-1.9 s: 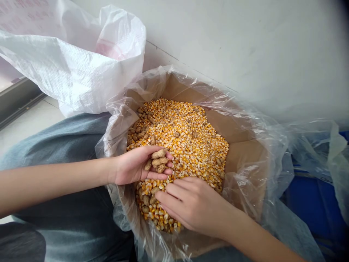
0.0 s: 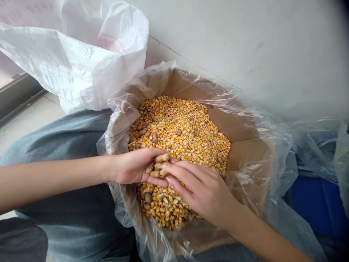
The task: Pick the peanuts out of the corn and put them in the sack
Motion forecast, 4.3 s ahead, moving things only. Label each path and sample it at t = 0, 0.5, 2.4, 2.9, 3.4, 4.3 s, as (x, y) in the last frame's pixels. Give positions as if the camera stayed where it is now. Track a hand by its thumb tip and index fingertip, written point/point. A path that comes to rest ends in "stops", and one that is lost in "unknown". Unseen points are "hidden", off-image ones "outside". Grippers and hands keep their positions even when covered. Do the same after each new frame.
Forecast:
right hand: (175, 181)/(165, 169) (156, 204)/(154, 202) unknown

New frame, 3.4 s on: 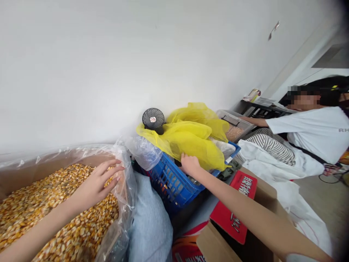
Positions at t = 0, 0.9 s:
left hand: (115, 180)/(124, 169) (131, 172)/(136, 159)
right hand: (178, 166)/(182, 157) (185, 155)/(187, 154)

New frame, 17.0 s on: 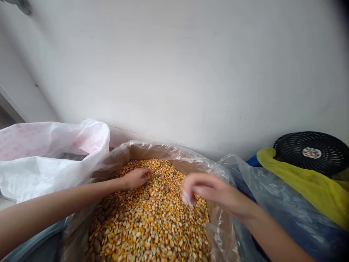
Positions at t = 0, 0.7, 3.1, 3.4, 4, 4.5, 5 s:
small handful of peanuts in shells: hidden hidden hidden hidden (145, 197) (143, 195) (146, 205)
left hand: (149, 178)/(152, 176) (147, 183)/(149, 181) (130, 162)/(135, 179) (147, 179)/(152, 183) (153, 186)/(155, 191) (147, 186)/(150, 189) (150, 190)/(155, 198)
right hand: (180, 190)/(175, 193) (161, 199)/(158, 194) outside/(128, 253) outside (168, 170)/(165, 170) (170, 192)/(166, 189) (150, 207)/(143, 201)

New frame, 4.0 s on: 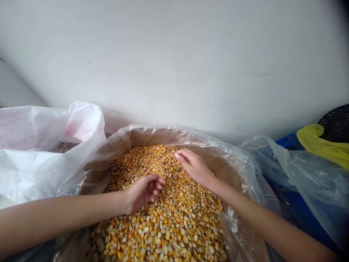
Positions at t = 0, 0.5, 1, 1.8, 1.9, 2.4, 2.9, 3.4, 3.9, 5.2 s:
small handful of peanuts in shells: (151, 191) (148, 188) (152, 199) (149, 210) (150, 209) (150, 206) (150, 203) (151, 203) (150, 202) hidden
left hand: (160, 178)/(163, 182) (152, 177)/(156, 181) (156, 181)/(163, 191) (162, 194)/(165, 208) (162, 193)/(166, 207) (163, 187)/(167, 203) (162, 188)/(161, 198) stops
right hand: (177, 159)/(173, 158) (178, 180)/(174, 177) (157, 205)/(148, 197) outside outside (150, 217)/(145, 216) outside outside outside (154, 257)/(144, 250)

